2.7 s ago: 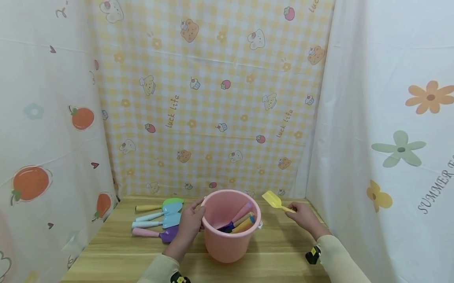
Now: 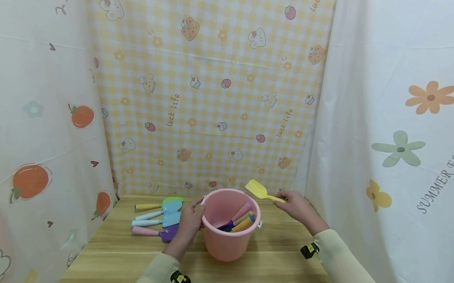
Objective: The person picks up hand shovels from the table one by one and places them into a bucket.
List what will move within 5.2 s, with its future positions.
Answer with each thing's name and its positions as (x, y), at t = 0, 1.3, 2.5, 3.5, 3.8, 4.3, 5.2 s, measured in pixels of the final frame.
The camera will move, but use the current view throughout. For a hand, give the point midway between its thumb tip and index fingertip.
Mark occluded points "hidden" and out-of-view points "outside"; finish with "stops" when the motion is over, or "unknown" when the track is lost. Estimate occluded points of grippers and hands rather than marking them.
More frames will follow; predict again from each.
yellow hand shovel: (265, 195) (253, 198) (247, 205) (243, 206) (242, 207) (239, 208) (237, 211)
right hand: (272, 203) (261, 206) (255, 209) (252, 209) (250, 209) (248, 208) (243, 210)

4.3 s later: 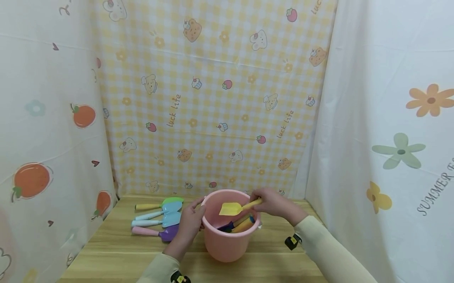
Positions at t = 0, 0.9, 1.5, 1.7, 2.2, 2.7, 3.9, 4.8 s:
yellow hand shovel: (240, 208) (238, 212) (236, 213) (236, 212) (235, 214) (234, 214) (233, 218) (231, 221)
right hand: (249, 209) (244, 211) (240, 211) (240, 210) (238, 210) (235, 209) (233, 209) (245, 198)

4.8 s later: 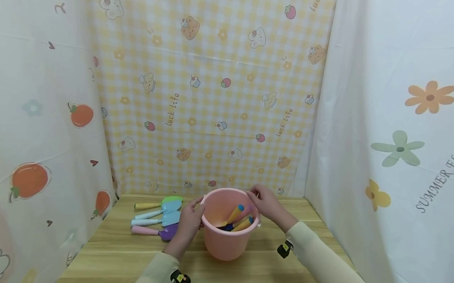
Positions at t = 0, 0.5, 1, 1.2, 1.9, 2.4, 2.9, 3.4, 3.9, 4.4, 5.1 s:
left hand: (201, 201) (201, 202) (201, 202) (201, 201) (201, 201) (201, 200) (191, 206) (164, 218) (153, 229) (148, 234) (147, 235)

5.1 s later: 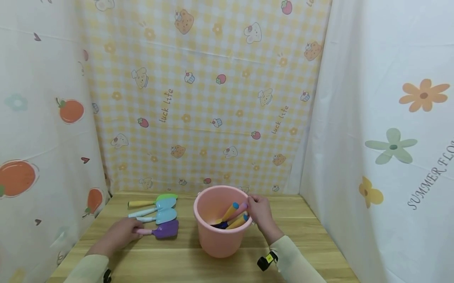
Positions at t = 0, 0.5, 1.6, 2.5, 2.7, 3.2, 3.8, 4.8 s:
purple hand shovel with pink handle: (152, 232) (153, 232) (155, 232) (155, 227) (155, 224) (153, 220) (152, 213) (155, 206)
left hand: (140, 234) (141, 236) (142, 234) (142, 229) (141, 228) (139, 223) (139, 216) (141, 208)

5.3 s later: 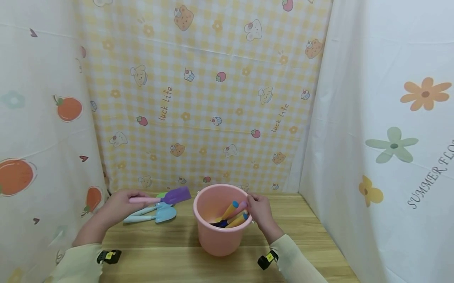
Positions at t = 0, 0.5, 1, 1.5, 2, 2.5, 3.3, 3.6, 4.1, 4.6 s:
purple hand shovel with pink handle: (161, 200) (169, 196) (177, 195) (182, 197) (188, 196) (192, 195) (196, 195) (199, 196) (202, 200) (205, 206)
left hand: (147, 202) (156, 199) (164, 196) (170, 198) (175, 196) (179, 195) (186, 192) (189, 193) (198, 199) (203, 204)

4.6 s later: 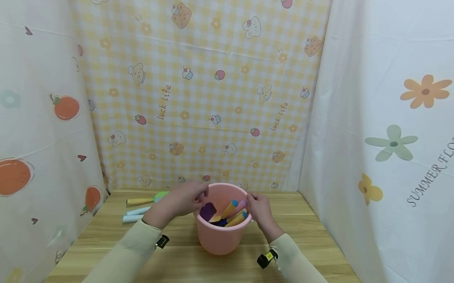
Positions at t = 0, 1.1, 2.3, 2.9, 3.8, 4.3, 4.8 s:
purple hand shovel with pink handle: (204, 205) (213, 209) (221, 215) (219, 223) stops
left hand: (202, 203) (211, 212) (222, 220) (221, 218) (206, 206) (180, 204) (155, 210)

